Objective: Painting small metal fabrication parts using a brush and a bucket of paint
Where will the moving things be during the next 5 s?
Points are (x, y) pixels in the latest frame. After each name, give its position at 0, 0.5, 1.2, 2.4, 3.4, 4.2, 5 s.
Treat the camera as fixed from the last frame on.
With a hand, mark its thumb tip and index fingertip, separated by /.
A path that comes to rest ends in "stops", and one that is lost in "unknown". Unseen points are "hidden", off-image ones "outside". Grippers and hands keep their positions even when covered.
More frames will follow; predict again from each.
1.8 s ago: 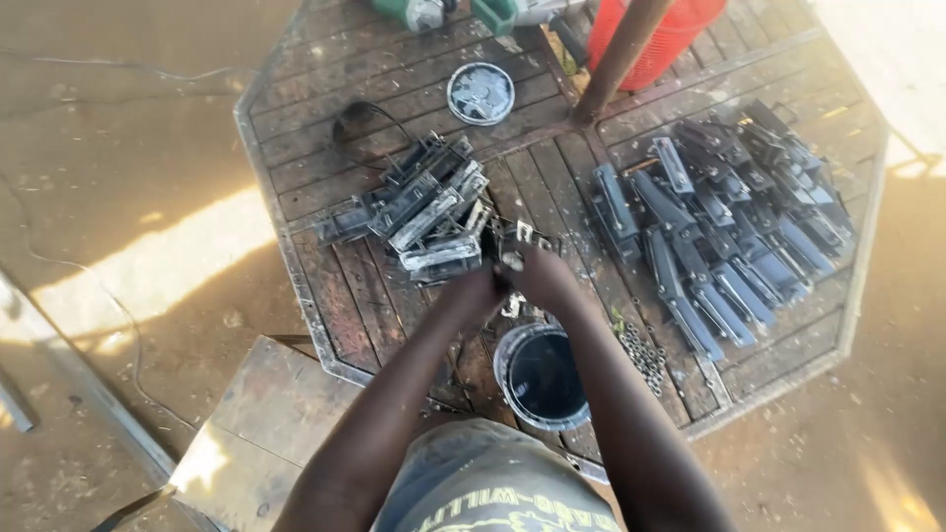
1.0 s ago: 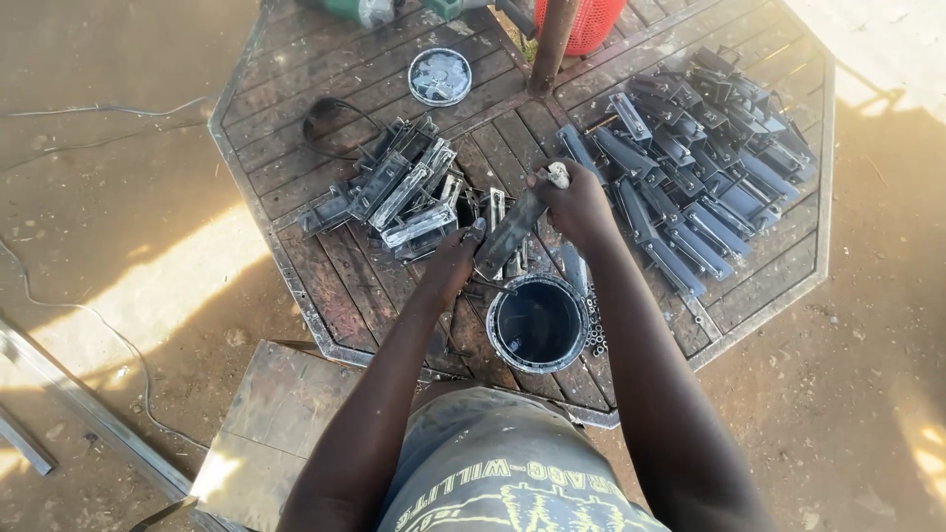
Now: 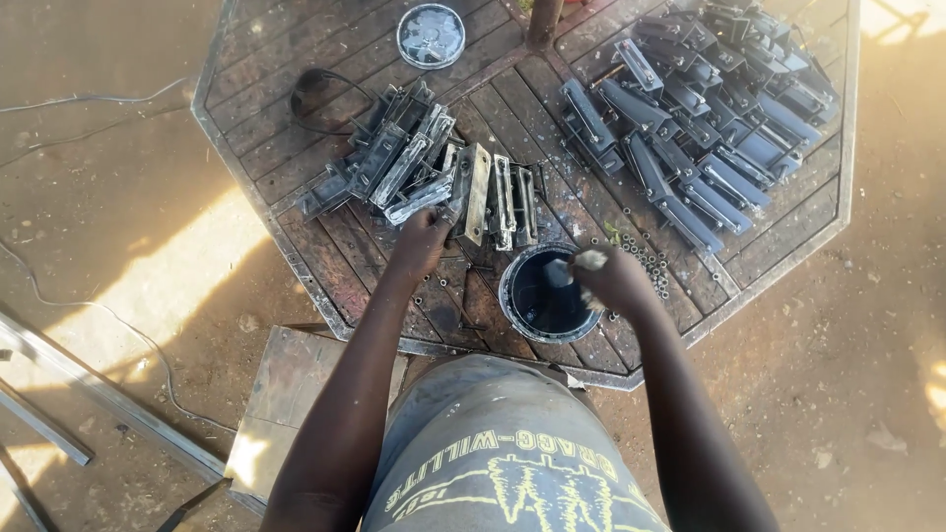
paintbrush with rag-wrapped handle: (573, 267) (554, 274) (565, 270) (588, 286) (591, 252) (600, 248) (662, 224)
metal bracket with bolt: (471, 194) (473, 193) (489, 202) (506, 226) (527, 236) (546, 232) (541, 243)
left hand: (455, 211)/(454, 230) (449, 208)/(459, 227) (470, 226)/(469, 228) (475, 234)/(476, 245) (489, 242)/(490, 249) (510, 240)/(510, 245) (492, 232)/(491, 234)
right hand: (567, 277)/(574, 258) (546, 282)/(551, 265) (561, 277)/(566, 272) (587, 287)/(595, 285) (603, 248)/(604, 238) (609, 249)/(611, 242) (659, 230)/(663, 226)

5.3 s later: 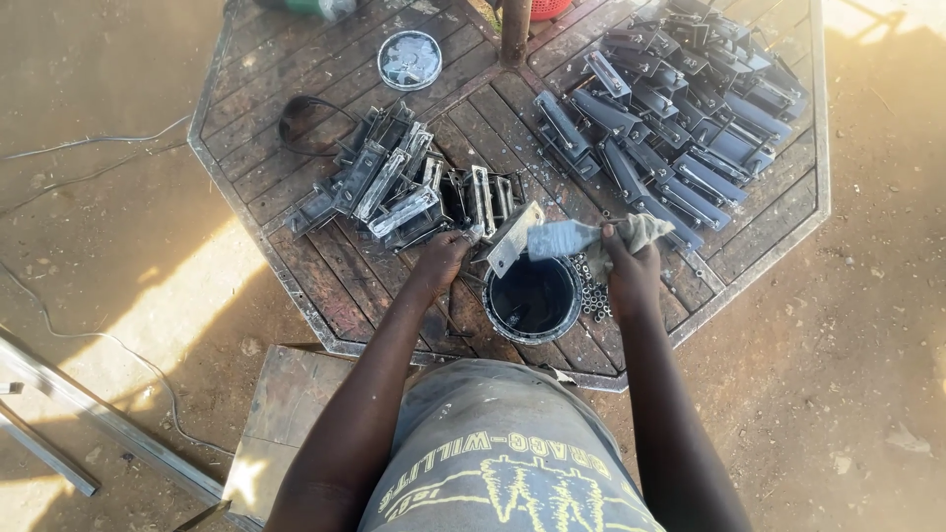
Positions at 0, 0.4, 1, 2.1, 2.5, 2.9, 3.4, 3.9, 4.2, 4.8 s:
paintbrush with rag-wrapped handle: (591, 235) (618, 204) (555, 261) (590, 243) (552, 274) (632, 228) (519, 283) (570, 269) (595, 237) (579, 229)
metal bracket with bolt: (513, 238) (517, 251) (517, 250) (523, 238) (519, 221) (507, 233) (472, 225) (489, 228) (506, 235) (520, 249)
left hand: (472, 228)/(476, 251) (466, 236)/(471, 253) (473, 235)/(476, 253) (482, 230)/(488, 241) (478, 226)/(484, 236) (481, 251)/(483, 249) (448, 253)/(451, 248) (464, 263)/(464, 245) (478, 264)/(480, 248) (499, 268)/(502, 253)
right hand: (600, 231)/(601, 231) (621, 203)/(625, 199) (544, 267)/(557, 263) (579, 250)/(591, 241) (545, 287)/(551, 268) (637, 227)/(640, 227) (515, 285)/(512, 276) (569, 266)/(573, 269) (599, 240)/(600, 240) (585, 231)/(588, 224)

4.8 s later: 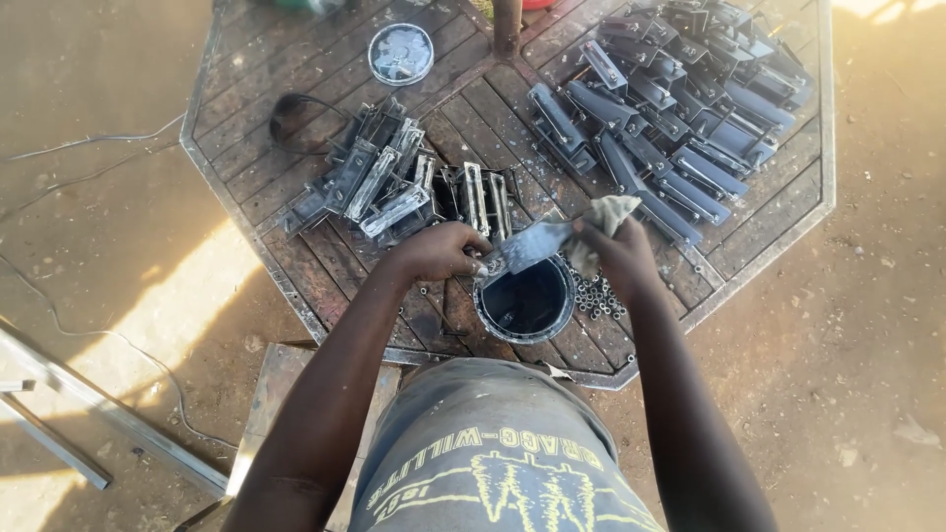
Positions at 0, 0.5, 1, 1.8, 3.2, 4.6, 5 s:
paintbrush with rag-wrapped handle: (566, 233) (636, 197) (614, 209) (615, 215) (570, 216) (606, 183) (585, 209)
metal bracket with bolt: (510, 253) (521, 245) (524, 251) (527, 242) (505, 204) (486, 203) (473, 205)
left hand: (488, 272)/(492, 257) (487, 270)/(492, 255) (497, 273)/(501, 257) (498, 269)/(502, 253) (457, 217)/(464, 230) (475, 223)/(484, 219) (456, 233)/(453, 227)
right hand: (572, 235)/(576, 227) (645, 197)/(650, 192) (611, 207)/(619, 203) (623, 230)/(623, 215) (582, 206)/(586, 198) (609, 184)/(617, 186) (589, 206)/(600, 204)

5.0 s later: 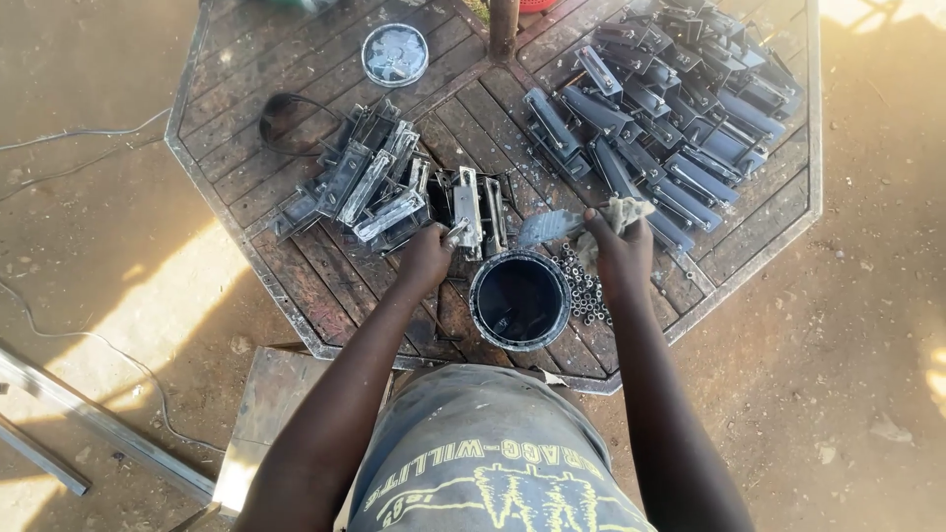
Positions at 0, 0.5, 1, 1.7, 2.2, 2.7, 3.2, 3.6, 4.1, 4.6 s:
paintbrush with rag-wrapped handle: (581, 220) (536, 200) (488, 224) (490, 227) (492, 225) (531, 192) (524, 181) (504, 157) (476, 145) (436, 147)
metal bracket with bolt: (467, 211) (463, 205) (461, 195) (460, 195) (458, 198) (442, 197) (417, 186) (418, 185) (432, 187) (425, 201)
left hand: (450, 239)/(447, 232) (455, 236)/(454, 227) (457, 216)/(458, 217) (449, 220)/(450, 218) (442, 221)/(444, 218) (406, 204)/(412, 202) (367, 183)/(373, 175) (361, 180)/(369, 169) (383, 151)/(366, 137) (391, 156)/(389, 141)
right hand: (585, 217)/(596, 215) (539, 194)/(556, 194) (484, 218)/(492, 218) (490, 225)/(498, 224) (489, 227)/(491, 221) (532, 191)/(534, 187) (523, 176)/(527, 173) (503, 154)/(508, 151) (475, 150)/(482, 138) (441, 158)/(434, 139)

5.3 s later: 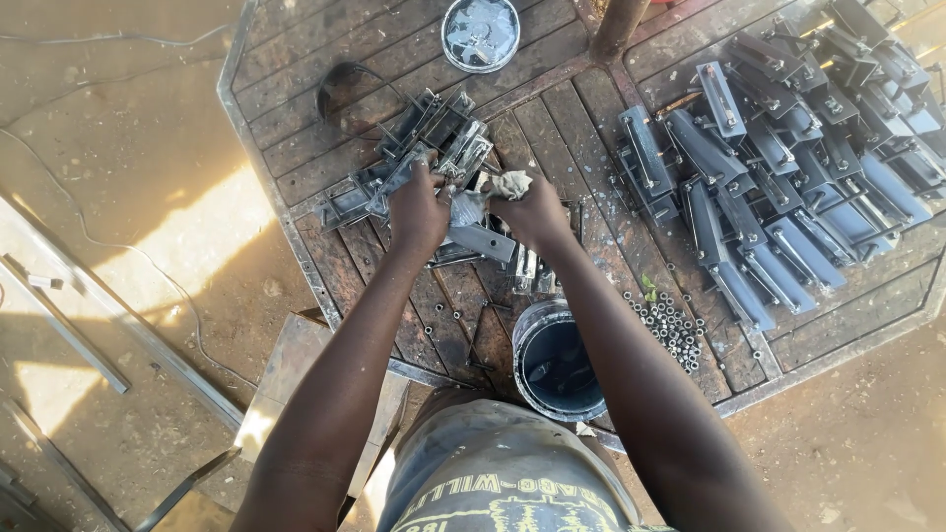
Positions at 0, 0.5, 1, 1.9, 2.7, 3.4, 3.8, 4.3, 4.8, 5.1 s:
paintbrush with rag-wrapped handle: (486, 198) (491, 190) (490, 225) (629, 264) (570, 287) (612, 314) (620, 303) (684, 303) (564, 350) (586, 358)
metal bracket with bolt: (482, 241) (476, 240) (471, 240) (449, 160) (541, 266) (541, 273) (542, 266) (531, 239) (527, 241) (523, 243)
left hand: (446, 190)/(433, 160) (443, 193)/(429, 163) (445, 194)/(428, 171) (449, 180)/(446, 145) (474, 182)/(476, 185) (499, 263)/(464, 280) (515, 275)/(487, 295) (489, 250)/(494, 255) (480, 245)/(482, 261) (477, 247)/(477, 265)
right hand: (491, 204)/(498, 197) (491, 203)/(495, 193) (491, 231)/(500, 221) (632, 271)/(637, 265) (515, 311)/(571, 231) (539, 314)/(572, 264) (555, 304)/(583, 250) (645, 311)/(659, 269) (566, 367)/(566, 341) (587, 373)/(589, 345)

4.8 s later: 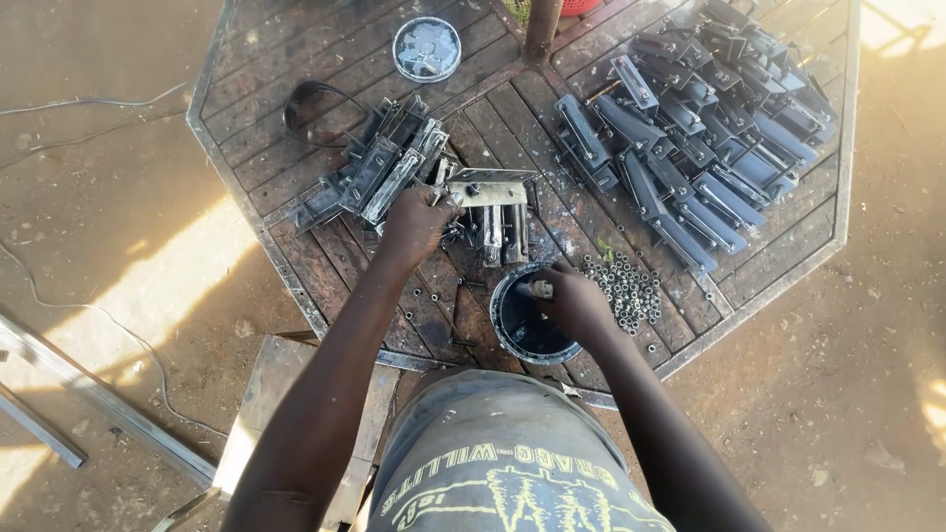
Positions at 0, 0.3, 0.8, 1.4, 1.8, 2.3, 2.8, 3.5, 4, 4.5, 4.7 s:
paintbrush with rag-wrapped handle: (535, 291) (555, 287) (617, 247) (636, 213) (611, 250) (539, 296) (606, 296) (616, 282) (647, 298) (625, 290) (668, 301)
metal bracket with bolt: (488, 189) (485, 189) (512, 195) (523, 201) (510, 200) (504, 208) (520, 244) (542, 264) (545, 286) (549, 274) (548, 270)
left hand: (448, 198)/(451, 213) (444, 198)/(446, 215) (455, 202)/(459, 220) (466, 206)/(465, 228) (457, 208)/(458, 224) (458, 218)/(456, 235) (474, 247)/(473, 258) (489, 266)/(489, 278) (496, 284)/(485, 303) (507, 271)/(506, 283) (503, 275)/(505, 284)
right hand: (539, 305)/(536, 283) (557, 300)/(556, 276) (646, 240)/(644, 241) (654, 199)/(653, 198) (622, 249)/(620, 246) (545, 317)/(539, 290) (622, 294)/(624, 293) (630, 282)/(634, 283) (663, 299)/(668, 298) (636, 291)/(640, 291) (685, 299)/(689, 299)

